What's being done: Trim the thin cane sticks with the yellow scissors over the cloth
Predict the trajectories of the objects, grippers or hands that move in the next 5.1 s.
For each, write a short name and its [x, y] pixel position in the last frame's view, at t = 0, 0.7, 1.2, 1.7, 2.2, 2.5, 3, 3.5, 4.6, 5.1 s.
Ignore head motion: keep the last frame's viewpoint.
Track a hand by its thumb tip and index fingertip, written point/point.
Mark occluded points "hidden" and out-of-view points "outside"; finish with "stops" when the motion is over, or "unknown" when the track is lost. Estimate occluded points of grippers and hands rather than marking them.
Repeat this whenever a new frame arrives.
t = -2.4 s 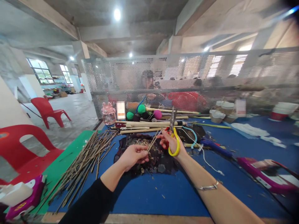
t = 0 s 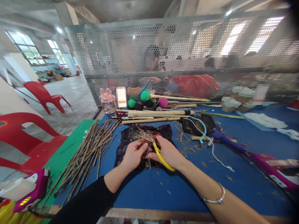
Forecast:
right hand: [149, 156]/[153, 145] [150, 150]/[155, 148] [149, 152]/[156, 146] [149, 156]/[152, 145] [150, 154]/[156, 147] [149, 154]/[154, 145] [149, 155]/[153, 145] [149, 154]/[154, 144] [149, 154]/[154, 144] [149, 151]/[156, 147]

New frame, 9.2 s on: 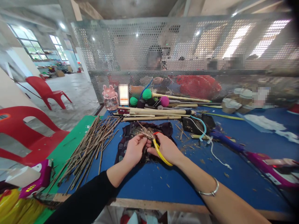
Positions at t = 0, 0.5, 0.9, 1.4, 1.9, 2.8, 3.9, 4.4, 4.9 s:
left hand: [149, 138]/[149, 138] [150, 139]/[151, 139] [149, 139]/[151, 143] [149, 139]/[151, 145] [147, 137]/[149, 139] [147, 138]/[149, 143] [148, 138]/[148, 137] [149, 139]/[150, 141] [149, 140]/[150, 144]
right hand: [149, 150]/[153, 138] [149, 150]/[153, 139] [149, 149]/[156, 140] [149, 149]/[157, 144] [148, 151]/[153, 139] [148, 150]/[156, 141] [149, 149]/[154, 138] [150, 148]/[157, 142] [150, 150]/[157, 142]

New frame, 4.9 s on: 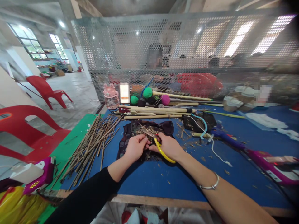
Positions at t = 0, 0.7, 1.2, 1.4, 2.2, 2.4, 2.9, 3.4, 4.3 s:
small bunch of thin cane sticks: [146, 139] [145, 135] [146, 137] [146, 137] [146, 138] [147, 138] [146, 137] [143, 132] [145, 136]
left hand: [150, 138]/[151, 142] [147, 133]/[148, 135] [150, 137]/[151, 138] [150, 137]/[150, 137] [150, 138]/[150, 141] [150, 139]/[151, 143] [150, 139]/[150, 141] [147, 133]/[148, 132] [149, 136]/[149, 139]
right hand: [151, 148]/[157, 140] [151, 146]/[156, 137] [151, 147]/[154, 137] [151, 148]/[154, 136] [150, 147]/[155, 138] [149, 148]/[155, 138] [149, 146]/[158, 142] [151, 139]/[156, 135] [149, 145]/[157, 139]

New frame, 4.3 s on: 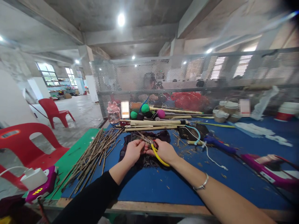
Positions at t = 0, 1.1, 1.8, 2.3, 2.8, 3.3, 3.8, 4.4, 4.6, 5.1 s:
right hand: [148, 152]/[155, 147] [148, 150]/[156, 149] [147, 153]/[153, 144] [147, 153]/[150, 143] [148, 152]/[154, 146] [148, 152]/[155, 147] [147, 152]/[153, 143] [147, 153]/[154, 146] stops

